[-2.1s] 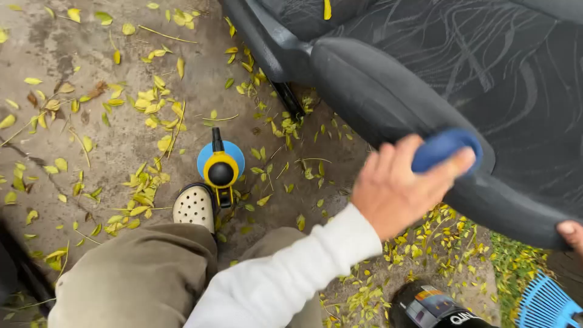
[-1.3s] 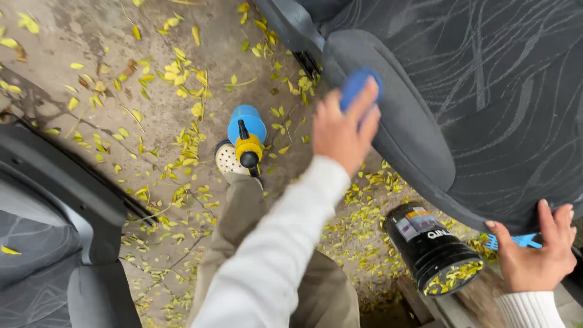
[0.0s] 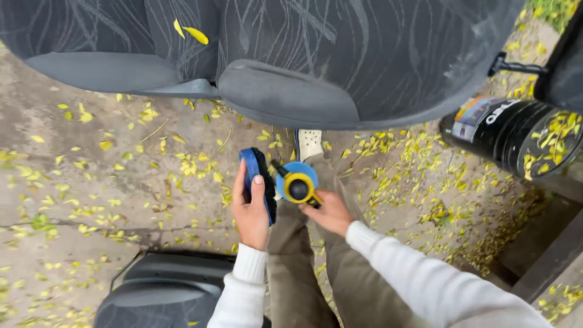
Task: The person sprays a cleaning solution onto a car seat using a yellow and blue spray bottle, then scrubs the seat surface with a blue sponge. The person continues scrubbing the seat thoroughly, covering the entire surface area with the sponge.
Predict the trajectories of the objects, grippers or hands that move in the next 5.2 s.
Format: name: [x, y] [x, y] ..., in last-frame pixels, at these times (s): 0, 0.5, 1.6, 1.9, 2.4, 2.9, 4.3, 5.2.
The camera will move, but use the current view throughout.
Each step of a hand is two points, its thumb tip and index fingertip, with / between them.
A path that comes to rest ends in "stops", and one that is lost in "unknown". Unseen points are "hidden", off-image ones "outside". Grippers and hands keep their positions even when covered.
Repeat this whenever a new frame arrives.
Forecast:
blue scrub brush: [259, 185] [314, 163] [262, 103] [309, 116] [283, 116] [244, 43] [184, 14] [184, 14]
yellow and blue pump spray bottle: [297, 184] [437, 154] [432, 176] [420, 171] [418, 151] [334, 140] [216, 87] [208, 85]
left hand: [257, 180]/[243, 162] [308, 143]/[288, 123] [281, 90]/[268, 65] [320, 110]/[309, 85] [295, 118]/[263, 69] [235, 72]/[211, 45] [177, 43]/[191, 49] [190, 35]/[200, 37]
right hand: [302, 208]/[307, 198] [514, 208]/[424, 180] [487, 204]/[442, 197] [457, 179]/[433, 179] [453, 160]/[430, 164] [340, 160]/[346, 151] [222, 119]/[226, 104] [218, 117]/[224, 108]

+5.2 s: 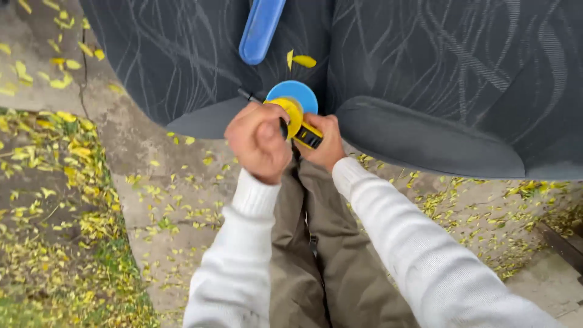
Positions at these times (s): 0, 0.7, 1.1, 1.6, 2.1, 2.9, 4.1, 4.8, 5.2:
yellow and blue pump spray bottle: [289, 109] [287, 107] [290, 99] [290, 97] [298, 102] [298, 101] [302, 91] [297, 92] [307, 77]
left hand: [282, 100]/[291, 93] [288, 92]/[287, 83] [282, 79]/[280, 74] [293, 97]/[290, 99] [291, 90]/[288, 95] [290, 81]/[286, 86] [292, 69]/[288, 75] [282, 61]/[282, 67] [291, 63]/[289, 69]
right hand: [297, 134]/[303, 124] [294, 127]/[303, 118] [294, 118]/[306, 99] [294, 123]/[298, 109] [297, 119]/[307, 101] [296, 118]/[306, 108] [301, 109]/[305, 98] [300, 106]/[307, 104] [299, 110]/[306, 96]

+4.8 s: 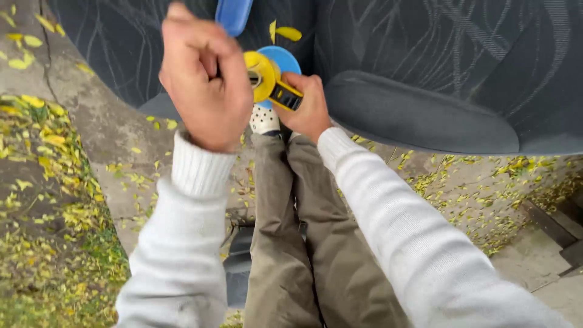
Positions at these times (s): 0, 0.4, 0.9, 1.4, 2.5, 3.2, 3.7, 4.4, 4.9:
yellow and blue pump spray bottle: [268, 75] [277, 58] [283, 58] [271, 65] [517, 66] outside outside outside hidden
left hand: [246, 40]/[246, 47] [257, 42]/[255, 49] [266, 54]/[267, 61] [250, 36]/[257, 44] [505, 169]/[444, 129] outside [518, 19]/[485, 11] unknown
right hand: [273, 90]/[281, 87] [272, 94]/[278, 78] [274, 93]/[278, 83] [267, 89]/[274, 78] [580, 187]/[499, 127] outside outside outside outside

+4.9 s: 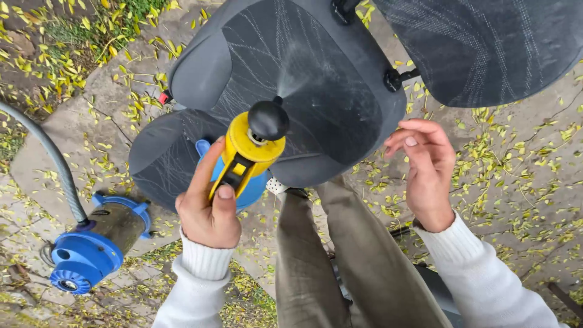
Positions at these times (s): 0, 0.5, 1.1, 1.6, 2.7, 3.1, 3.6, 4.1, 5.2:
yellow and blue pump spray bottle: [249, 155] [256, 156] [222, 123] [209, 128] [289, 206] [274, 197] [261, 196] [253, 195] [241, 175]
left hand: [228, 185]/[216, 142] [249, 171]/[243, 130] [194, 127]/[190, 100] [182, 129]/[179, 105] [305, 231]/[298, 195] [277, 226]/[267, 189] [267, 219]/[260, 187] [263, 209]/[257, 184] [234, 195]/[232, 166]
right hand: [407, 141]/[401, 125] [401, 139]/[396, 123] [396, 139]/[391, 128] [395, 145]/[391, 131] [440, 129]/[414, 123] [436, 128]/[411, 121] [433, 126]/[409, 120] [427, 126]/[403, 121] [435, 134]/[411, 127]

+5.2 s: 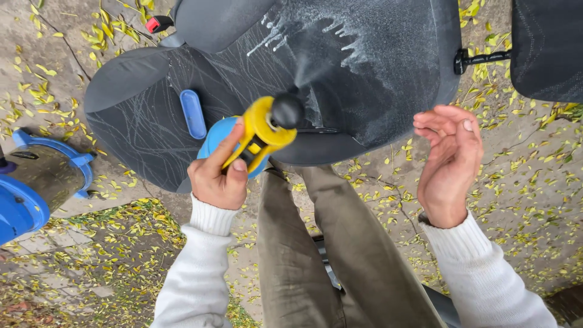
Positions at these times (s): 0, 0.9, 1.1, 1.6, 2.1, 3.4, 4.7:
blue scrub brush: [193, 114] [193, 114] [193, 114] [193, 114] [193, 114] [295, 177] [314, 110]
yellow and blue pump spray bottle: [252, 137] [295, 138] [291, 163] [259, 128] [175, 169] [165, 131] [165, 131]
left hand: [242, 159]/[237, 126] [291, 170]/[291, 132] [300, 186]/[310, 152] [255, 161]/[245, 126] [192, 186]/[181, 188] [282, 204]/[255, 174] [318, 117]/[303, 92]
right hand: [469, 121]/[441, 111] [484, 126]/[454, 115] [494, 129]/[462, 117] [484, 135]/[450, 123] [252, 97]/[252, 92] [295, 219]/[295, 199] [450, 54]/[442, 33]

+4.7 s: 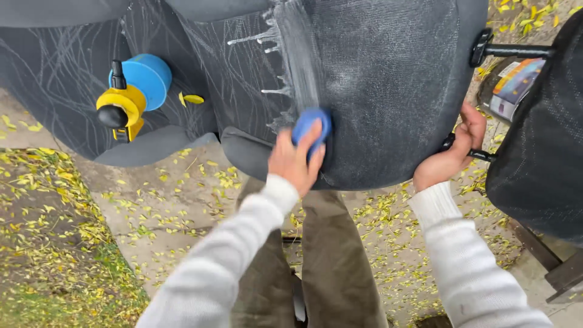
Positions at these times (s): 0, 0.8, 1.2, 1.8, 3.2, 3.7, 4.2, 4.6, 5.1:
blue scrub brush: [312, 133] [340, 117] [360, 48] [376, 112] outside hidden hidden hidden [411, 66]
left hand: [320, 144]/[315, 114] [348, 125]/[348, 89] [368, 96]/[369, 64] [372, 133]/[398, 103] outside unknown
right hand: [463, 130]/[460, 109] [454, 126]/[446, 109] [460, 116]/[450, 99] [455, 103]/[445, 86] [457, 104]/[447, 87] [452, 103]/[443, 87] [449, 105]/[441, 88] [468, 109]/[452, 83] [491, 122]/[470, 79]

